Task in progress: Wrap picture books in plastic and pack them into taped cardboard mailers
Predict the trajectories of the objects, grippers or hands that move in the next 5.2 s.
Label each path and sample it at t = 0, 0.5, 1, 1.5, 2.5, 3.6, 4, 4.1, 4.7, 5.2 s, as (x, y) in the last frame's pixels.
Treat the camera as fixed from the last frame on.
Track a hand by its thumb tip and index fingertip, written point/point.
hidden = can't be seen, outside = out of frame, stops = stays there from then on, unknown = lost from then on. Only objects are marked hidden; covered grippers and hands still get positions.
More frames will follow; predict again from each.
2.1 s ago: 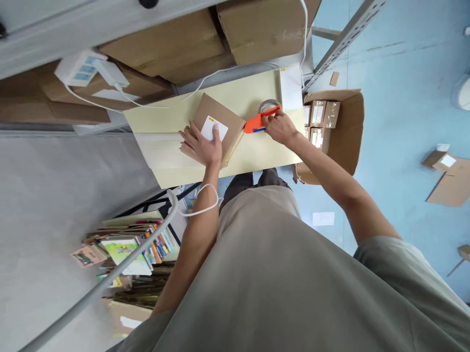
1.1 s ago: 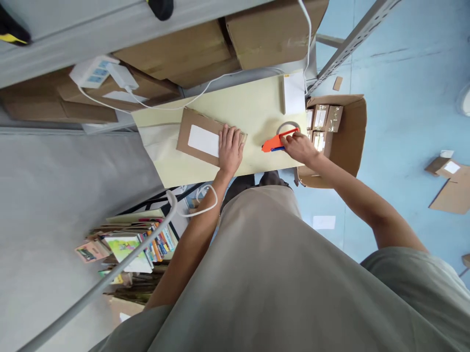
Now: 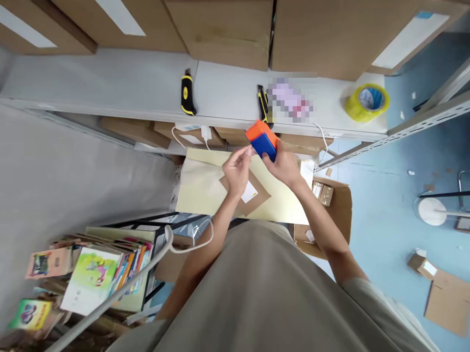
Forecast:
orange and blue tape dispenser: (263, 140) (226, 91) (235, 106) stops
taped brown cardboard mailer: (247, 192) (247, 192) (247, 192) (249, 185) (249, 186) (247, 190) (249, 193) (250, 196) (251, 194) (259, 182)
left hand: (249, 150)/(251, 148) (215, 132)/(219, 127) (251, 175)/(253, 175) (268, 197)/(272, 196) (270, 203)/(272, 199) (245, 163)/(241, 171) (234, 190)/(230, 195) (236, 194)/(230, 198) (235, 197)/(235, 191) (238, 193)/(241, 187)
right hand: (262, 150)/(269, 147) (227, 101)/(234, 94) (260, 175)/(259, 171) (269, 196)/(267, 194) (273, 200)/(270, 200) (273, 192)/(265, 200) (273, 195)/(270, 201) (270, 195)/(270, 204) (271, 200)/(275, 208) (282, 201)/(280, 191)

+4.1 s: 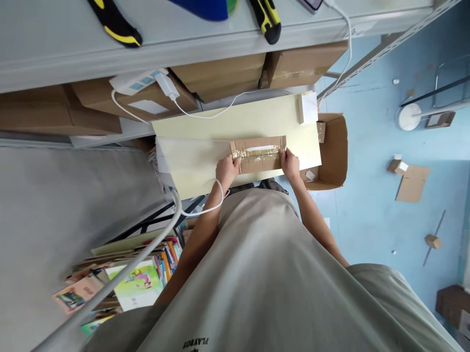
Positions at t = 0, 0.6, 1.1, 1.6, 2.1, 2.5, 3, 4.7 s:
taped brown cardboard mailer: (258, 154) (265, 150) (262, 135) stops
left hand: (240, 157)/(236, 163) (245, 160)/(240, 154) (242, 155)/(241, 148) (292, 128)/(289, 132) (309, 131)/(307, 135) (305, 124)/(305, 123) (307, 100)/(305, 104) (302, 128)/(300, 118)
right hand: (280, 146)/(280, 156) (288, 150)/(290, 158) (290, 150)/(283, 139) (304, 122)/(299, 112) (309, 117)/(301, 117) (312, 103)/(307, 105) (312, 99)/(307, 102) unknown

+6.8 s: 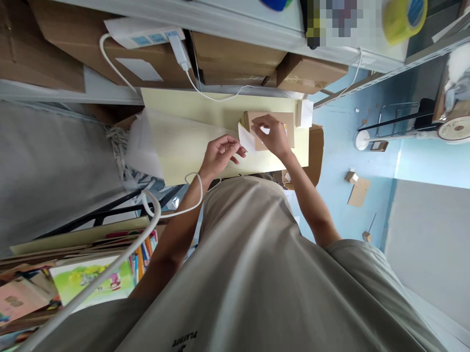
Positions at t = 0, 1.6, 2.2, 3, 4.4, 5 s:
white shipping label: (248, 138) (248, 151) (287, 129) (291, 143) (269, 133) (266, 132)
left hand: (244, 143)/(238, 147) (140, 97)/(147, 117) (281, 131)/(274, 136) (292, 144)/(280, 146) (257, 135)/(256, 138) (256, 133)/(255, 137)
right hand: (246, 126)/(250, 126) (262, 148)/(265, 154) (289, 151)/(285, 155) (301, 128)/(294, 130) (282, 129)/(281, 137) (281, 130)/(279, 136)

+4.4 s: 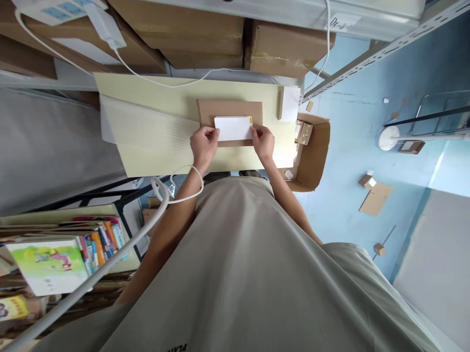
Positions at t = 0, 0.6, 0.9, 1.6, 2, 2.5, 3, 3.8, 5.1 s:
taped brown cardboard mailer: (230, 122) (230, 122) (230, 122) (230, 122) (230, 122) (233, 126) (231, 127) (234, 128) (322, 168)
left hand: (217, 129)/(217, 133) (217, 128)/(217, 131) (218, 127)/(218, 132) (218, 127)/(219, 133) (218, 128)/(218, 132) (214, 129)/(217, 133) (214, 131)/(218, 130) (204, 150)/(203, 135) (316, 160)/(320, 158)
right hand: (250, 124)/(251, 133) (251, 125)/(251, 131) (251, 125)/(250, 131) (226, 134)/(235, 116) (216, 135)/(217, 116) (222, 150)/(225, 130) (220, 147)/(224, 127) (261, 145)/(264, 140) (316, 184)/(314, 188)

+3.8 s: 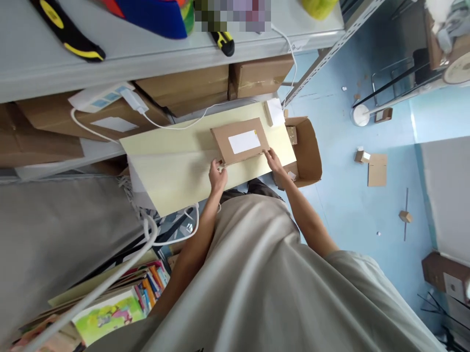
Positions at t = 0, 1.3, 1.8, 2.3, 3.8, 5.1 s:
taped brown cardboard mailer: (241, 141) (319, 153) (303, 153) (301, 148) hidden hidden
green and white picture book: (110, 318) (110, 318) (110, 318) (110, 318) (110, 318) (101, 349)
left hand: (222, 168)/(216, 157) (312, 149)/(314, 146) (299, 151)/(300, 148) (296, 166)/(296, 165) (135, 336)/(131, 332) outside
right hand: (267, 146)/(265, 143) (321, 170)/(320, 174) (303, 165)/(302, 167) (300, 160)/(297, 162) (125, 301)/(134, 281) (85, 340)/(99, 310)

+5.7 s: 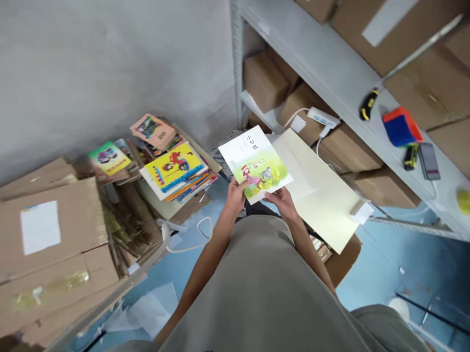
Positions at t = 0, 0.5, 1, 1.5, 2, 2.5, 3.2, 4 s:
green and white picture book: (255, 164) (321, 187) (364, 188) (359, 183) (343, 157) (334, 161) (348, 156) (357, 161)
left hand: (254, 177)/(251, 172) (312, 191)/(304, 187) (355, 198)/(342, 192) (342, 178)/(330, 176) (333, 163)/(323, 169) (317, 157)/(310, 156) (332, 179)/(331, 174) (342, 176)/(332, 180)
right hand: (266, 192)/(267, 184) (333, 211)/(324, 208) (359, 205)/(353, 195) (365, 190)/(351, 194) (343, 170)/(338, 170) (343, 171)/(330, 173) (334, 163)/(328, 165) (344, 171)/(337, 171)

